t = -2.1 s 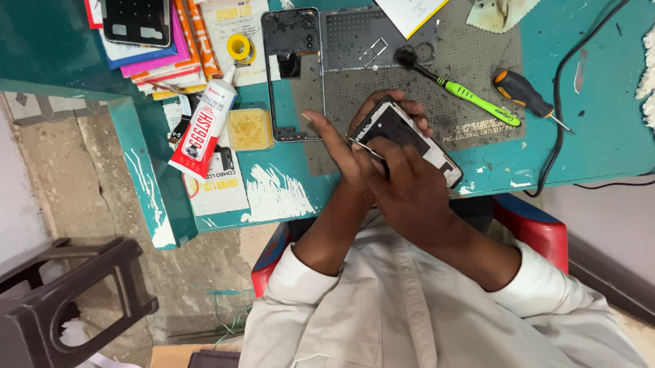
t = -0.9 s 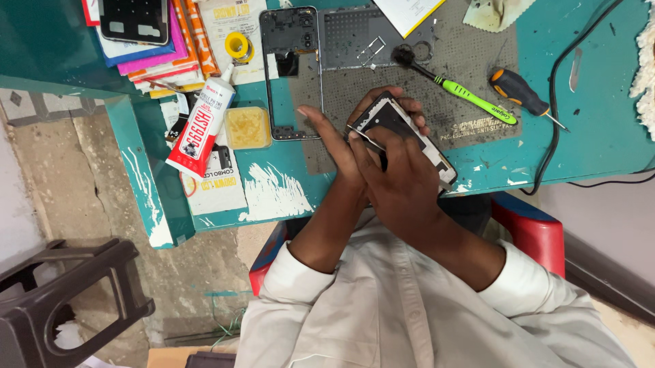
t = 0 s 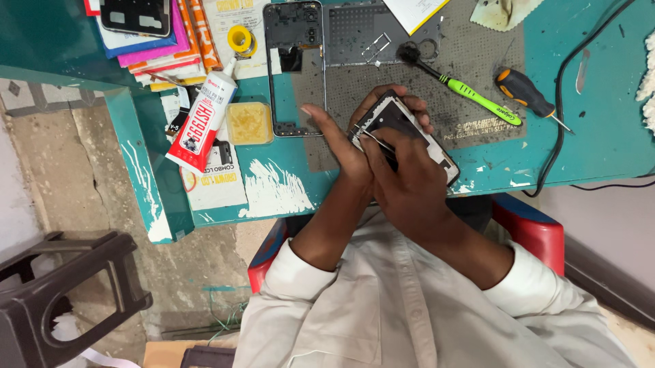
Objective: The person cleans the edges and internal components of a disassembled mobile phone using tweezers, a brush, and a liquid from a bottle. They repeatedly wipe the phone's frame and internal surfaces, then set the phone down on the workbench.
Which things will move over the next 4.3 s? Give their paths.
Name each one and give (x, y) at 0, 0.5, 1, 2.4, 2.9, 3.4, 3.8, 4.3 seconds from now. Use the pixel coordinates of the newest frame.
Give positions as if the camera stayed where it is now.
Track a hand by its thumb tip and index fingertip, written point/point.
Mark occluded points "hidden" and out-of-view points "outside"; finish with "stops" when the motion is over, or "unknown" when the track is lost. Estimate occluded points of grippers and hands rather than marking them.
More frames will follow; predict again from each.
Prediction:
phone chassis with silver and black inner plate: (406, 140) (405, 139) (406, 139) (407, 139) (407, 139) (408, 155) (429, 152) (423, 155)
long metal tweezers: (381, 144) (372, 143) (383, 145) (383, 145) (373, 144) (459, 145) (484, 150) (480, 158)
left hand: (302, 115)/(401, 96) (300, 113)/(402, 94) (300, 121)/(401, 95) (302, 118)/(403, 95) (299, 119)/(404, 97) (299, 107)/(396, 93) (359, 116)/(369, 104) (361, 126)/(358, 123)
right hand: (374, 166)/(365, 136) (370, 168)/(353, 139) (377, 167)/(364, 140) (376, 166)/(364, 141) (364, 162)/(349, 136) (428, 148)/(447, 113) (467, 150)/(482, 130) (460, 156)/(478, 137)

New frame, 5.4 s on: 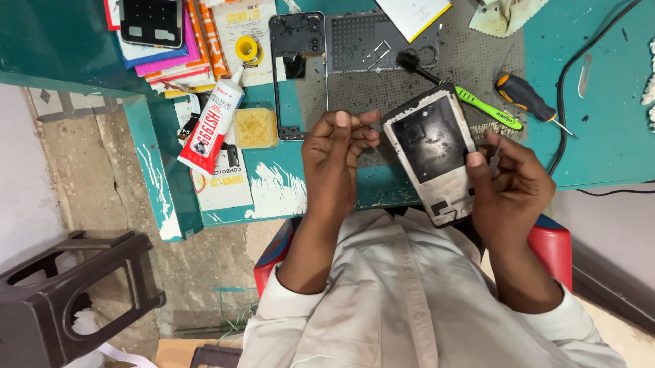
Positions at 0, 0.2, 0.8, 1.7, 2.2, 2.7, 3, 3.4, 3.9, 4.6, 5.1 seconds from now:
phone chassis with silver and black inner plate: (437, 155) (440, 156) (432, 161) (432, 165) (436, 169) (432, 170) (432, 169) (431, 169) (432, 169) (440, 162) (453, 154)
long metal tweezers: (496, 158) (502, 161) (490, 173) (493, 170) (500, 169) (497, 173) (497, 173) (499, 174) (498, 173) (503, 162) (515, 150)
left hand: (343, 115)/(359, 120) (364, 130)/(369, 116) (371, 135)/(371, 127) (369, 145)/(368, 139) (369, 148)/(373, 141) (373, 149)/(371, 141) (370, 148)/(369, 139) (370, 147)/(370, 139) (372, 149)/(368, 141) (330, 140)/(339, 130) (202, 178)/(202, 176)
right hand: (474, 156)/(492, 136) (480, 157)/(498, 142) (467, 165)/(485, 155) (471, 164)/(484, 152) (476, 165)/(490, 152) (472, 170)/(487, 157) (472, 167)/(488, 155) (473, 168)/(488, 155) (473, 166)/(488, 155) (478, 157)/(492, 142) (493, 147)/(508, 135)

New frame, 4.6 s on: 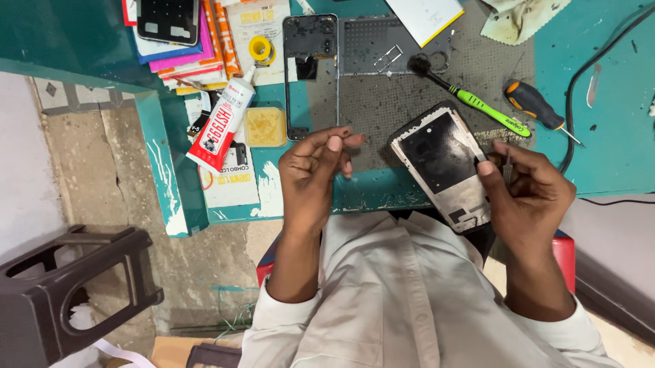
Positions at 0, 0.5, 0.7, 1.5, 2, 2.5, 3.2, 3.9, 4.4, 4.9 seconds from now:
phone chassis with silver and black inner plate: (445, 167) (459, 160) (459, 157) (455, 159) (449, 159) (442, 159) (366, 165) (379, 182) (374, 185) (383, 190)
long metal tweezers: (508, 169) (520, 158) (520, 154) (517, 154) (509, 158) (501, 157) (533, 117) (574, 67) (584, 75) (581, 69)
left hand: (337, 141)/(346, 132) (208, 176)/(208, 174) (129, 190)/(124, 194) (76, 238)/(63, 223) (61, 225)/(56, 243) (210, 177)/(217, 176) (340, 139)/(365, 114) (333, 130)/(371, 114) (335, 131)/(368, 115) (344, 136)/(377, 114)
right hand: (483, 163)/(498, 149) (498, 154)/(513, 142) (497, 154)/(513, 141) (493, 152)/(508, 138) (487, 155)/(502, 136) (479, 156)/(494, 135) (496, 123)/(492, 119) (600, 54)/(600, 43) outside (597, 102)/(597, 91)

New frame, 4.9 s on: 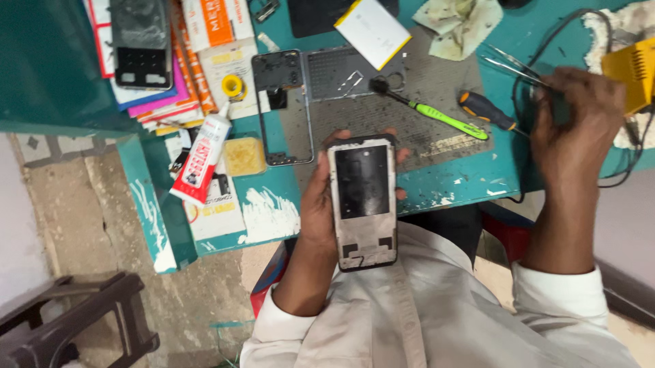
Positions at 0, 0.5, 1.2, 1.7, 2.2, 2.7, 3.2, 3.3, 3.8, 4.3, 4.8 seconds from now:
phone chassis with silver and black inner plate: (363, 202) (375, 198) (379, 189) (379, 191) (376, 194) stops
long metal tweezers: (527, 74) (511, 86) (488, 104) (454, 100) (445, 98) (438, 96) (439, 96) (439, 95) (435, 93) (431, 94) (433, 100)
left hand: (320, 156)/(348, 133) (332, 150)/(357, 130) (349, 142)/(374, 126) (348, 140)/(375, 127) (353, 147)/(383, 128) stops
right hand: (547, 101)/(545, 91) (571, 70)/(563, 58) (468, 104)/(452, 97) (427, 110)/(434, 97) (394, 118)/(414, 100) (389, 121)/(407, 103) (388, 122)/(406, 105) (388, 122)/(406, 103) (385, 121)/(402, 104) (384, 123)/(395, 108) (383, 127)/(397, 111)

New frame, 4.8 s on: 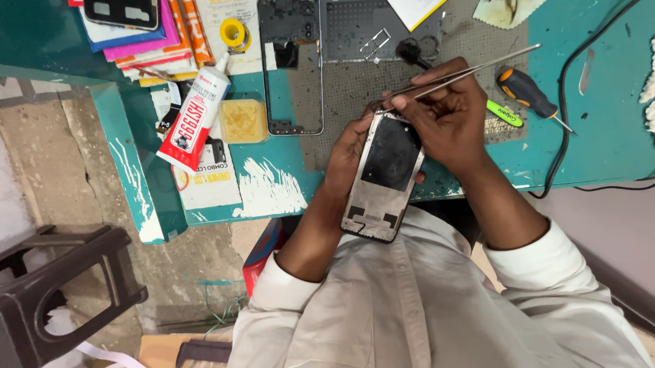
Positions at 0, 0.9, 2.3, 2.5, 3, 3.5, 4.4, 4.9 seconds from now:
long metal tweezers: (461, 74) (471, 80) (435, 62) (428, 61) (437, 57) (470, 104) (460, 95) (461, 98)
right hand: (400, 99)/(419, 82) (406, 99)/(428, 81) (398, 81)/(410, 68) (394, 81)/(404, 66) (399, 79)/(409, 62) (405, 106)/(423, 91) (397, 107)/(411, 89) (397, 106)/(413, 90)

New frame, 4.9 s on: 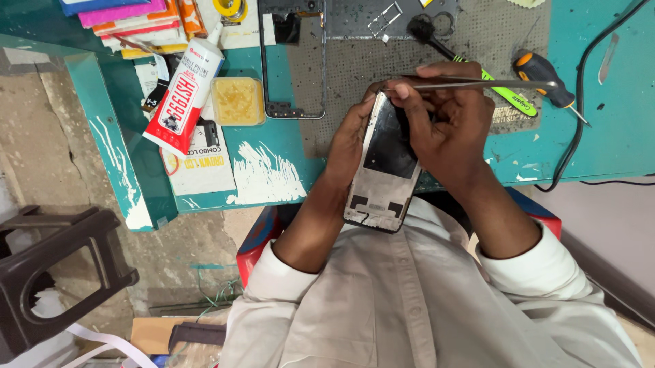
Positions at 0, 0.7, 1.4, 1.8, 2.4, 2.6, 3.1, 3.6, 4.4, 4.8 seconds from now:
long metal tweezers: (472, 84) (464, 83) (471, 88) (469, 92) (476, 94) (473, 93) (474, 97) (471, 102) (482, 95) (477, 96)
right hand: (403, 90)/(421, 73) (398, 95)/(412, 76) (404, 90)/(421, 78) (405, 90)/(420, 81) (408, 93)/(429, 77) (405, 95)/(423, 79) (404, 95)/(425, 79) (404, 97)/(421, 81) (413, 90)/(435, 75) (407, 95)/(425, 79)

